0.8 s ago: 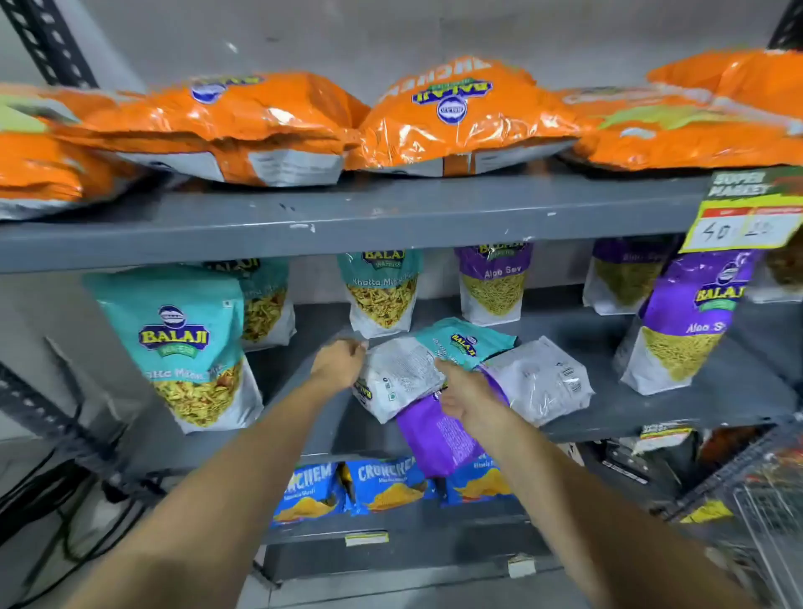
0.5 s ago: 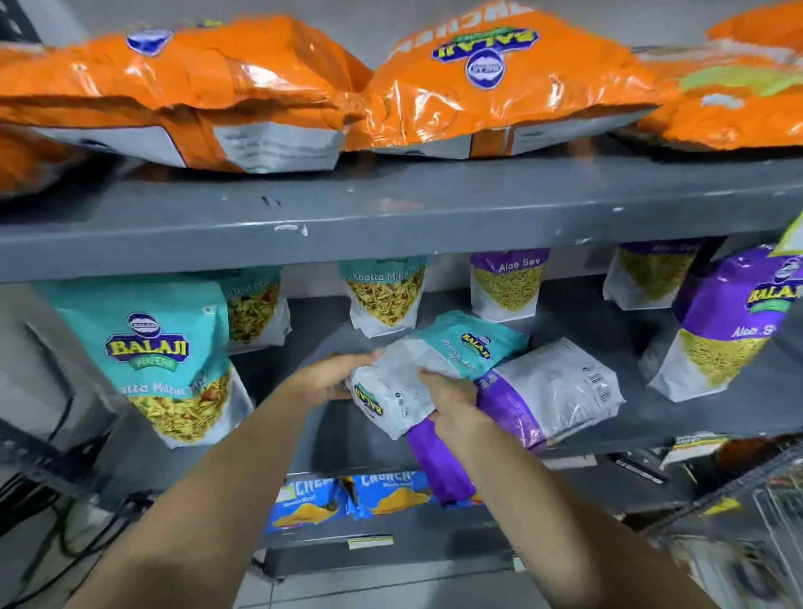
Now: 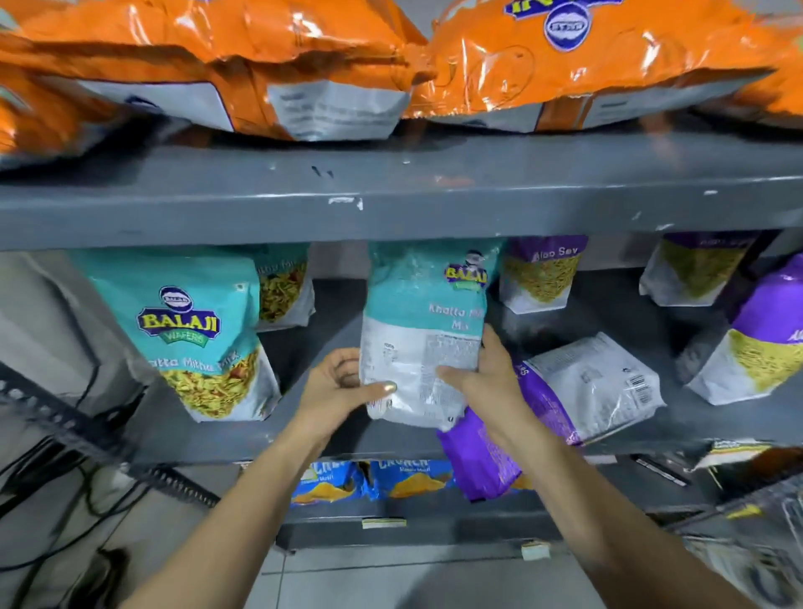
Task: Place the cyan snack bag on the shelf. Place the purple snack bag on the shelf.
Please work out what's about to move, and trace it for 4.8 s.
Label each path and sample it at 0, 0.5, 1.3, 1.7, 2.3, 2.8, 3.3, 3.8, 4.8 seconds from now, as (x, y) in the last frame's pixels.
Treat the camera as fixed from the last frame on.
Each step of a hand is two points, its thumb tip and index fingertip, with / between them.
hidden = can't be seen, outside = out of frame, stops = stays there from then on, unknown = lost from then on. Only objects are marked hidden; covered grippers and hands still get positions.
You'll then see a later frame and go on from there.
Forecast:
cyan Balaji Khatta Mitha snack bag: (424, 329) (411, 306) (395, 308) (398, 313) (393, 299) stops
purple Balaji Aloo Sev snack bag: (550, 408) (550, 408) (550, 408) (550, 408) (553, 419) (574, 401) (603, 311) (595, 305) (594, 301)
left hand: (395, 398)/(371, 367) (381, 373)/(349, 350) (357, 364)/(375, 352) (374, 290)/(368, 276) (630, 440)/(633, 493) (586, 418)/(586, 430) (563, 342)/(551, 355) (554, 364)/(522, 365) (554, 372)/(536, 332)
right hand: (439, 375)/(451, 333) (450, 366)/(433, 334) (422, 369)/(425, 319) (423, 290)/(428, 268) (548, 364)/(550, 351) (572, 356)/(588, 368) (620, 342)/(609, 335) (608, 340)/(593, 339) (586, 364)/(584, 335)

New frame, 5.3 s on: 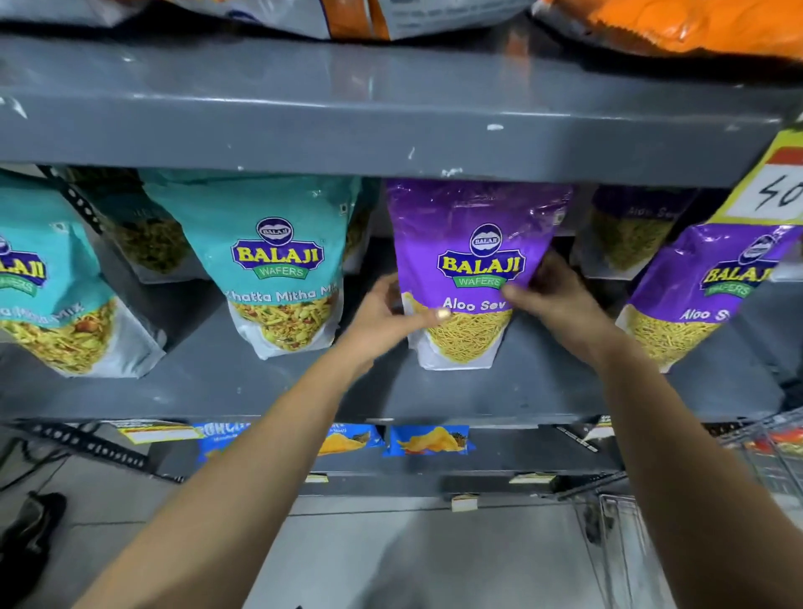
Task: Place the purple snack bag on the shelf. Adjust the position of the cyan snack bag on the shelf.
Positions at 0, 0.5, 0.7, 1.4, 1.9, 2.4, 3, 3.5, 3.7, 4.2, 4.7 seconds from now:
cyan Balaji Khatta Mitha snack bag: (270, 260) (270, 260) (270, 260) (270, 260) (270, 260) (270, 260) (270, 260) (270, 260) (270, 260) (288, 267) (287, 301)
purple Balaji Aloo Sev snack bag: (472, 271) (480, 283) (483, 294) (477, 301) stops
purple Balaji Aloo Sev snack bag: (705, 293) (705, 293) (705, 293) (705, 293) (704, 286) (722, 310) (729, 320) (714, 331) stops
left hand: (446, 320)/(419, 285) (458, 375)/(426, 325) (462, 387)/(428, 335) (465, 388)/(425, 365) (636, 370)/(589, 332) (635, 386)/(615, 363) (640, 395)/(606, 354) (359, 410)/(362, 407) (244, 370)/(232, 361) (262, 338)/(257, 322) (242, 371)/(248, 344)
right hand: (499, 297)/(506, 264) (485, 378)/(496, 325) (485, 387)/(497, 332) (534, 387)/(544, 346) (655, 379)/(703, 325) (663, 397)/(697, 360) (666, 410)/(700, 366) (500, 407)/(498, 401) (348, 400)/(348, 396) (295, 359)/(338, 318) (277, 396)/(325, 357)

